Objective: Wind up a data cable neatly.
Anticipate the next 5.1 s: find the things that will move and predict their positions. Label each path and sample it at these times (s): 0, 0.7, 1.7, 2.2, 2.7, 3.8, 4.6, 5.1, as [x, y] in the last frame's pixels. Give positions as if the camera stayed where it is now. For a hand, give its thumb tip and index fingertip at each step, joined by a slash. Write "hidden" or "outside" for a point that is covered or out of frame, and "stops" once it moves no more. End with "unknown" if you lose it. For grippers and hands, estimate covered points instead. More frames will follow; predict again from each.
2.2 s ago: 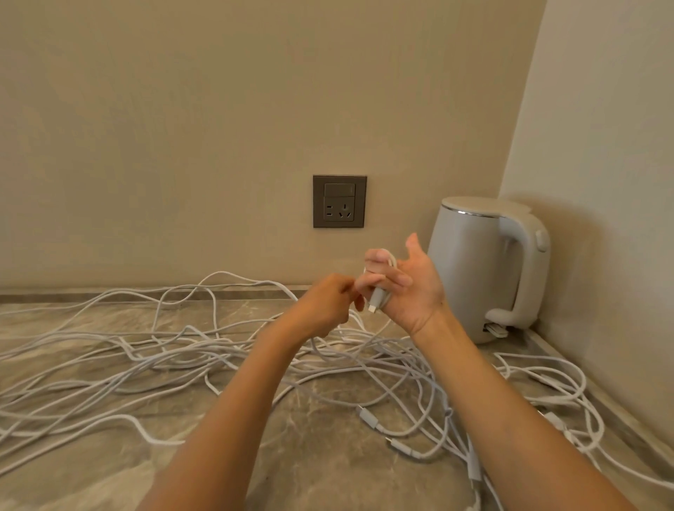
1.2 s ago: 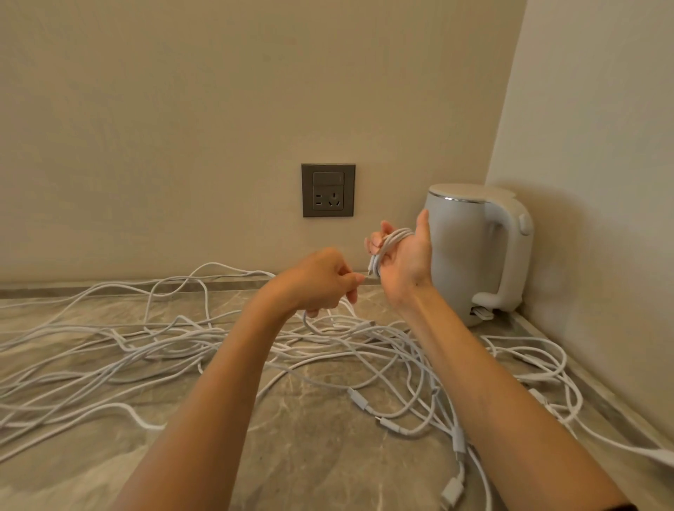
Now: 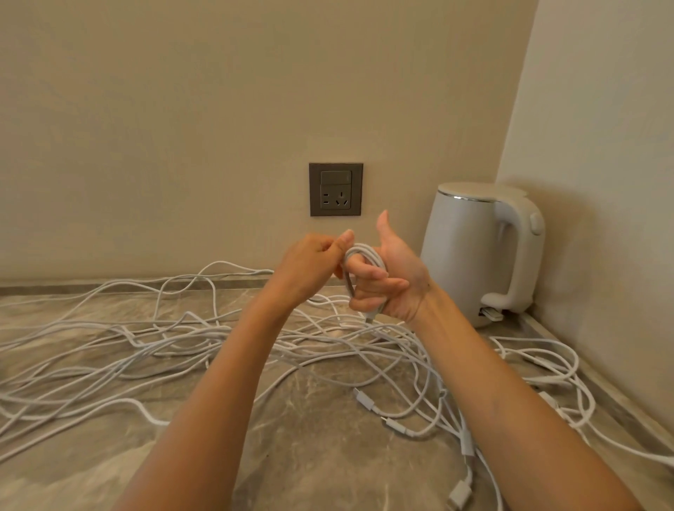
white data cable: [361, 270] [360, 276] [345, 261] [351, 261] [348, 262] [363, 245] [359, 243] [345, 297]
left hand: [353, 227]/[347, 266] [355, 222]/[349, 264] [318, 211]/[323, 249] [336, 227]/[338, 249] [328, 228]/[326, 239] [355, 229]/[361, 255] [348, 274]/[343, 293] [327, 254]/[322, 269]
right hand: [371, 210]/[368, 274] [383, 216]/[377, 262] [348, 226]/[355, 250] [357, 222]/[357, 251] [352, 230]/[333, 248] [378, 226]/[368, 244] [374, 222]/[371, 229] [343, 274]/[348, 285]

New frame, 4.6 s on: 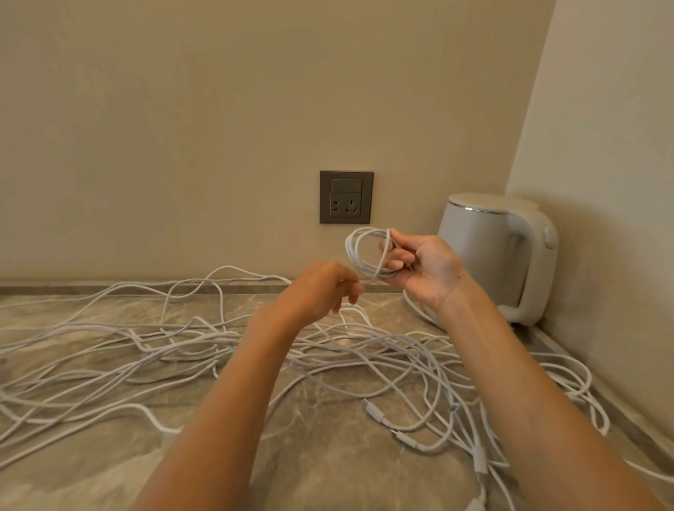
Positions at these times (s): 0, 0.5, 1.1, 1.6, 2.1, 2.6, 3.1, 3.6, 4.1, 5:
white data cable: [370, 252] [355, 306] [365, 282] [376, 241] [372, 242] [381, 245] [371, 267] stops
left hand: [358, 283]/[353, 301] [337, 262]/[332, 276] [356, 238]/[349, 257] [374, 260]/[377, 285] [365, 258]/[369, 255] [378, 256]/[372, 250] [370, 253]/[359, 267] [360, 242]/[359, 251] [371, 266]/[368, 269] [363, 267]/[368, 260]
right hand: [385, 232]/[383, 238] [353, 282]/[359, 293] [362, 269]/[360, 282] [388, 232]/[384, 235] [387, 238]/[379, 234] [371, 253]/[359, 247] [379, 233]/[351, 272] [377, 239]/[351, 265] [383, 241]/[358, 274] [394, 233]/[372, 278]

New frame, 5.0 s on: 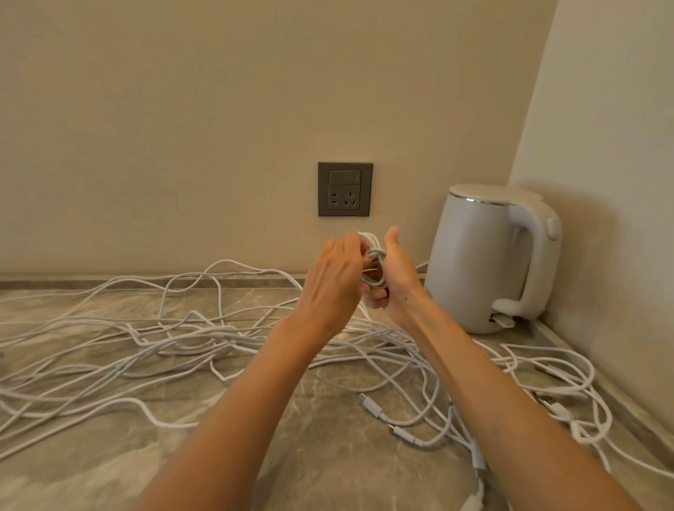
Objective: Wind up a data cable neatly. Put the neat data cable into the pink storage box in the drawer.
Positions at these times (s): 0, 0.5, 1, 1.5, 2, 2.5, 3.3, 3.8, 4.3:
white data cable: [374, 258] [375, 261] [376, 261] [377, 259] [374, 260] [356, 272] [264, 310] outside hidden
left hand: [361, 260]/[367, 253] [360, 254]/[371, 253] [366, 257]/[376, 264] [366, 251]/[370, 273] [369, 253]/[369, 259] [327, 224]/[329, 239] [236, 277]/[242, 276] outside unknown
right hand: [393, 226]/[370, 271] [395, 230]/[368, 275] [402, 229]/[374, 277] [397, 225]/[355, 266] [391, 234]/[341, 249] [372, 248]/[335, 264] [270, 320]/[261, 305] outside unknown

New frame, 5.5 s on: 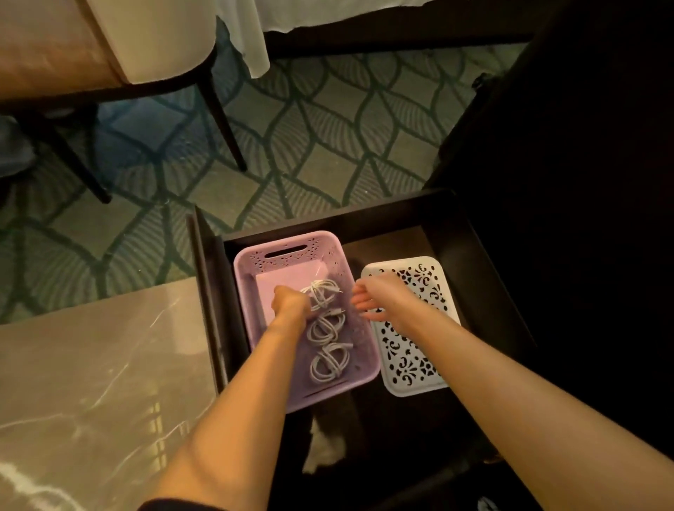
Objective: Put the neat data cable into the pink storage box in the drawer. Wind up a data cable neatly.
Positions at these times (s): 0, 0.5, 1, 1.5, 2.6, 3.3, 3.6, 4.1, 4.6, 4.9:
left hand: [301, 301]/[291, 296] [304, 303]/[300, 295] [357, 245]/[355, 247] outside unknown
right hand: [361, 288]/[348, 295] [362, 279]/[354, 294] [443, 247]/[423, 245] outside unknown

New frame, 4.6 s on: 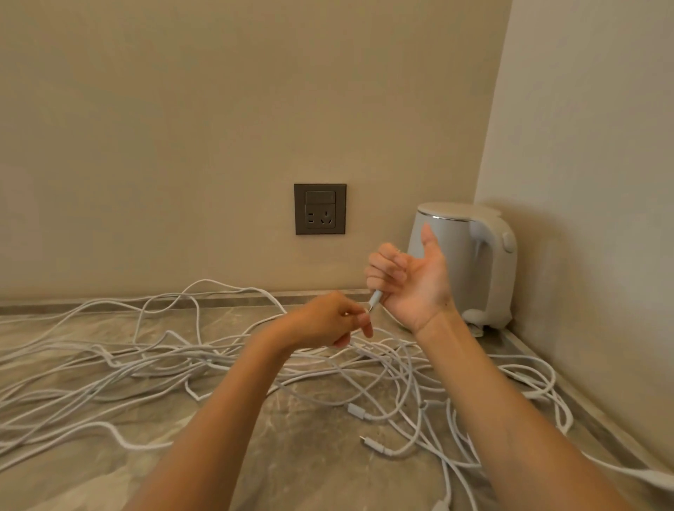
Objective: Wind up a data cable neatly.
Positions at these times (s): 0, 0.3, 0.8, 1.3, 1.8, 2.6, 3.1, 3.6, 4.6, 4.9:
white data cable: [372, 303] [373, 285] [360, 281] [356, 270] [392, 269] [366, 289] [355, 283] [383, 277] [357, 295] [361, 286]
left hand: [367, 312]/[368, 335] [372, 322]/[362, 345] [357, 264]/[343, 278] [333, 241]/[334, 267] [377, 306]/[377, 330] [352, 267]/[340, 286] [340, 255]/[321, 283] [364, 299]/[367, 322] [344, 254]/[333, 275] [342, 251]/[333, 278]
right hand: [420, 221]/[403, 263] [416, 228]/[373, 256] [381, 228]/[348, 302] [368, 226]/[361, 283] [428, 219]/[402, 236] [377, 232]/[352, 302] [359, 236]/[360, 291] [417, 228]/[394, 240] [364, 241]/[346, 314] [373, 232]/[366, 296]

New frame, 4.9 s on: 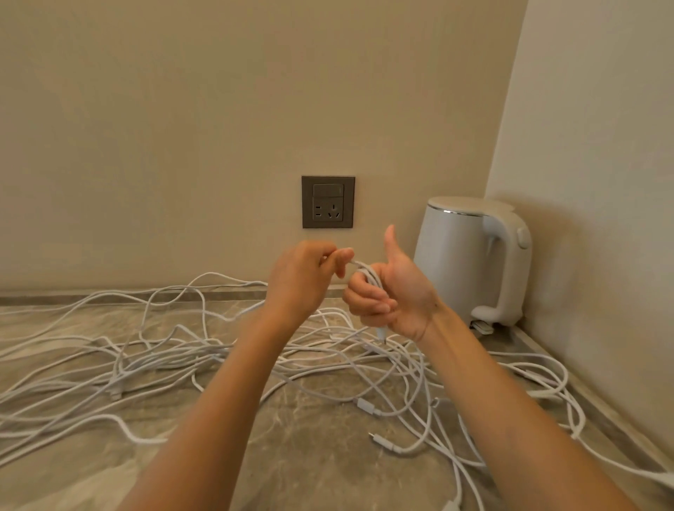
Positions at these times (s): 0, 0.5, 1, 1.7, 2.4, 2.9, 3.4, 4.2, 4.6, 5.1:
white data cable: [372, 281] [388, 277] [389, 272] [382, 288] [375, 290] [371, 286] [378, 288] [344, 255] [373, 260] [376, 248]
left hand: [352, 245]/[343, 273] [362, 294]/[368, 316] [375, 324]/[378, 339] [370, 263]/[362, 269] [360, 252]/[354, 285] [357, 243]/[353, 282] [371, 254]/[367, 284] [320, 228]/[331, 249] [360, 249]/[365, 274] [361, 277]/[363, 297]
right hand: [384, 226]/[378, 291] [423, 229]/[397, 247] [421, 226]/[376, 251] [390, 230]/[373, 311] [377, 226]/[386, 282] [388, 226]/[394, 277] [410, 231]/[381, 274] [364, 244]/[354, 260] [392, 243]/[386, 260] [395, 234]/[395, 239]

